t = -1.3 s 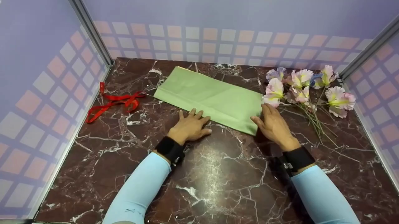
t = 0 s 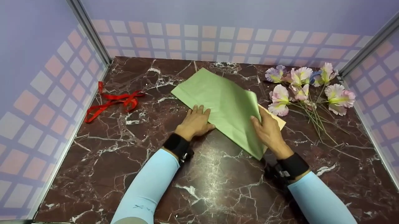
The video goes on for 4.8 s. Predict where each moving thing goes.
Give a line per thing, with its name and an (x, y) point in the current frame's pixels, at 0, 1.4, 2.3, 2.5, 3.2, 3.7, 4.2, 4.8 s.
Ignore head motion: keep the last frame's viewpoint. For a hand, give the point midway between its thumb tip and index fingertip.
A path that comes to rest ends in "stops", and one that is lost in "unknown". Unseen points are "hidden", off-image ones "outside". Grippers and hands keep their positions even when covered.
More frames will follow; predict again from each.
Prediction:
green and cream wrapping paper: (226, 112) (209, 116) (223, 121) stops
pink artificial flower: (300, 76) (300, 76) (300, 76) (300, 76) (300, 76) (301, 76) (295, 75) (291, 29)
left hand: (210, 114) (161, 108) (183, 130) (183, 130) (184, 131) (191, 127) stops
right hand: (252, 108) (236, 123) (259, 125) (259, 125) (301, 111) (316, 116) (321, 113) (291, 85)

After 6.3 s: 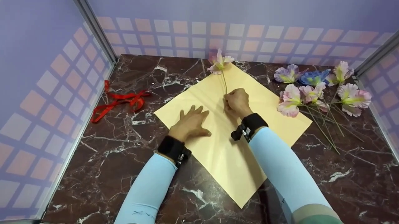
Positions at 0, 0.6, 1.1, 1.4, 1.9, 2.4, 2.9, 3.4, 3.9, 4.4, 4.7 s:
right hand: (224, 95) (224, 104) (218, 98) (218, 98) (218, 96) (218, 98) (231, 94) (269, 106) (316, 108) (333, 120) (334, 115)

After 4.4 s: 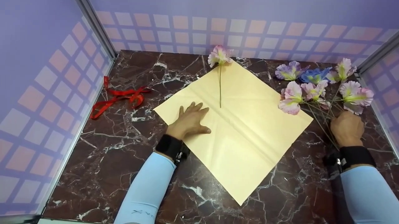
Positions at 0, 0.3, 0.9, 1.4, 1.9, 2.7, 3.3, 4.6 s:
pink artificial flower: (219, 57) (219, 57) (219, 57) (219, 57) (219, 57) (210, 58) stops
blue artificial flower: (315, 75) (324, 72) (325, 23) (251, 43) (235, 53) (230, 54) stops
right hand: (335, 118) (335, 113) (314, 83) (244, 86) (234, 93) (231, 94) (231, 95) (305, 106)

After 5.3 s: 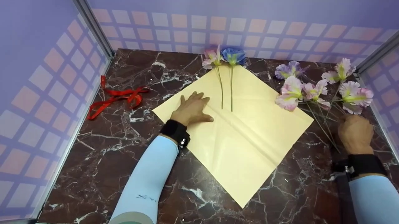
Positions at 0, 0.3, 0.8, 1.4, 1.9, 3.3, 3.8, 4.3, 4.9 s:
pink artificial flower: (290, 94) (289, 51) (259, 42) (246, 51) stops
right hand: (341, 117) (306, 96) (252, 85) (241, 87) (241, 90) (240, 90) (242, 90) (279, 100) (320, 119)

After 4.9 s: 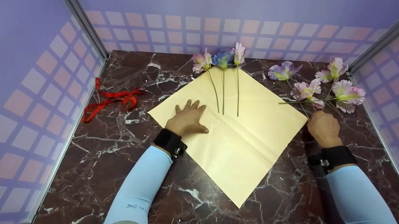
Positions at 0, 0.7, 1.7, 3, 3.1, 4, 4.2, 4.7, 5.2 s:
purple artificial flower: (282, 71) (268, 28) (215, 40) (215, 50) stops
pink artificial flower: (307, 90) (307, 90) (307, 90) (307, 90) (307, 90) (306, 90) (307, 89) (281, 41) (231, 51)
right hand: (314, 117) (273, 98) (234, 101) (234, 105) (233, 104) (323, 127) (322, 125) (278, 88) (230, 89)

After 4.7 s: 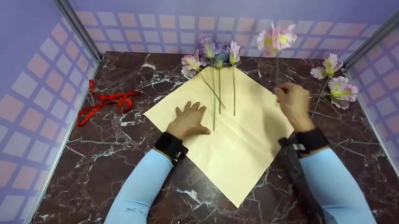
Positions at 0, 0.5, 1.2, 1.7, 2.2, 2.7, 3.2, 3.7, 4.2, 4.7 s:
pink artificial flower: (276, 39) (226, 49) (223, 56) stops
pink and yellow-green artificial flower: (329, 67) (329, 67) (329, 67) (329, 67) (329, 67) (329, 67) (328, 67) (333, 41) (274, 21) (234, 43)
right hand: (274, 86) (226, 88) (225, 94) (242, 89) (296, 92) (313, 96) (320, 101) (315, 88) (260, 81) (233, 90)

